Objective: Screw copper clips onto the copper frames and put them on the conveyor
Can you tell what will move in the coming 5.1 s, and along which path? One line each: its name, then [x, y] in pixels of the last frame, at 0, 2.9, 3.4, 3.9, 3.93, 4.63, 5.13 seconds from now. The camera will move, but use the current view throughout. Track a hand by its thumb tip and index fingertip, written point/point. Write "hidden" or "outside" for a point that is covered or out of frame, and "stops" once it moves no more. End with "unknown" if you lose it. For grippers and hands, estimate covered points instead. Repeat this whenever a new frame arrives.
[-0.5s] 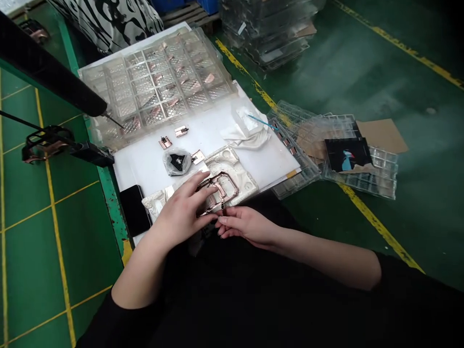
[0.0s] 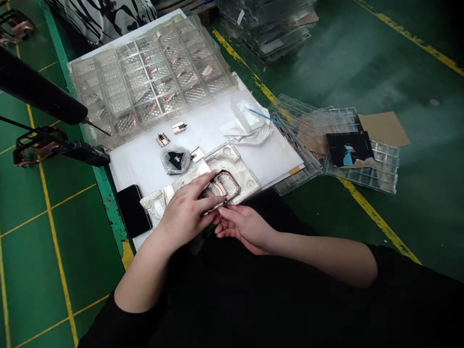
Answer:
copper car-shaped frame: [220, 189] [156, 224] [193, 204] [191, 205] [191, 205] stops
black electric screwdriver: [40, 89] hidden hidden [181, 209] [182, 210] [192, 208] [253, 174]
left hand: [217, 209]/[223, 198] [216, 223]/[220, 217] [230, 206]/[221, 212] [227, 205]/[222, 215] [227, 206]/[222, 215] [229, 206]/[226, 215] [227, 204]/[221, 211]

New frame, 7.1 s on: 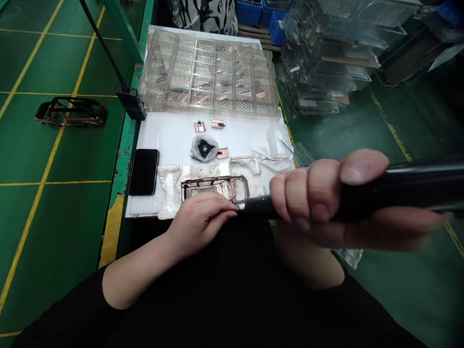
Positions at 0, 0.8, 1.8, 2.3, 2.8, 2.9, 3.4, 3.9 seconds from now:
copper car-shaped frame: [215, 189] [222, 191] [220, 191] [221, 192] [225, 190] [226, 191] [221, 187] [261, 192]
black electric screwdriver: hidden [291, 144] hidden hidden hidden [309, 144] outside outside
left hand: [235, 213]/[239, 213] [225, 183]/[230, 180] [229, 179]/[225, 179] [230, 179]/[225, 180] [228, 179]/[224, 180] [228, 182]/[226, 177] [210, 206]/[210, 207] [263, 221]/[255, 189]

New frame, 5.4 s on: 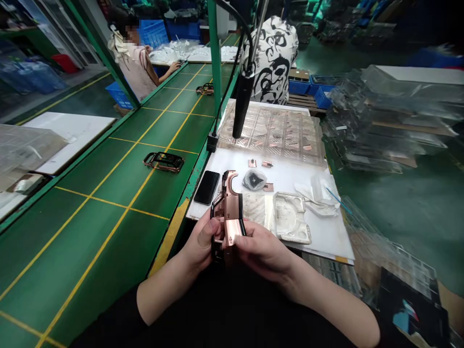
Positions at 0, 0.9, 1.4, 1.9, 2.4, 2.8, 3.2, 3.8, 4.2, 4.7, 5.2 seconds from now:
copper car-shaped frame: [228, 218] [165, 223] stops
copper car-shaped frame: [164, 161] [163, 165] [183, 169] [218, 176] [308, 212] [304, 209] [299, 208] [289, 211] [289, 209] [287, 212] [280, 206]
thin blue brush: [334, 196] [334, 196] [334, 196] [390, 188] [411, 243] [374, 240] [364, 237] [375, 225] [371, 227] [367, 228] [388, 238]
left hand: [218, 219]/[235, 202] [164, 162]/[154, 164] unknown
right hand: [232, 242]/[224, 244] [290, 227]/[277, 224] [354, 216]/[362, 212] [403, 193]/[395, 190] outside [420, 257]/[429, 253] [408, 250]/[414, 246] [411, 244]/[419, 241] [404, 243]/[408, 240] [416, 248]/[401, 240] [446, 252]/[423, 249]

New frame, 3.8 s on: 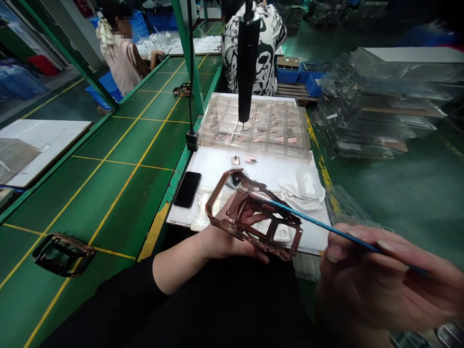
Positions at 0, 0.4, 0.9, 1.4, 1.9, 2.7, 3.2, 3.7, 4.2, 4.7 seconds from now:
copper car-shaped frame: [252, 216] [250, 214] [250, 217] [246, 210] [225, 214] [226, 214] [227, 214] [245, 213] stops
thin blue brush: [334, 230] [332, 232] [327, 233] [352, 242] [334, 193] [319, 192] stops
small copper clip: hidden hidden hidden hidden hidden hidden hidden [351, 221] [306, 224] [267, 221]
left hand: [260, 275]/[274, 218] [266, 272]/[270, 198] [263, 279]/[269, 201] [250, 247]/[253, 192] [226, 210]/[227, 209] unknown
right hand: [367, 252]/[378, 247] [360, 251]/[367, 246] [370, 259]/[361, 246] [406, 259]/[386, 252] [345, 193]/[341, 193] [325, 242]/[329, 244] unknown

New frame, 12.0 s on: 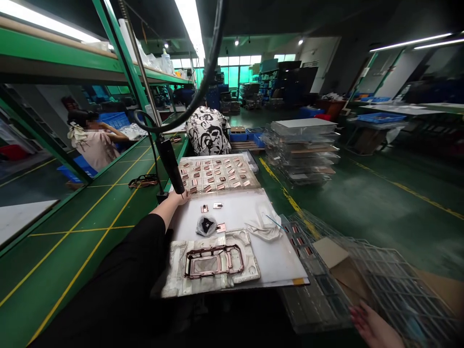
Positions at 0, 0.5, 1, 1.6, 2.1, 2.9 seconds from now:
copper car-shaped frame: [214, 261] [214, 261] [214, 261] [214, 261] [220, 259] [227, 261]
small copper clip: hidden hidden hidden [238, 295] [227, 286] [228, 274]
right hand: [359, 295]/[366, 302] [323, 246]/[326, 244] [315, 250]/[314, 255] [237, 316]/[225, 315] [218, 294]/[219, 299] [222, 273]/[218, 281]

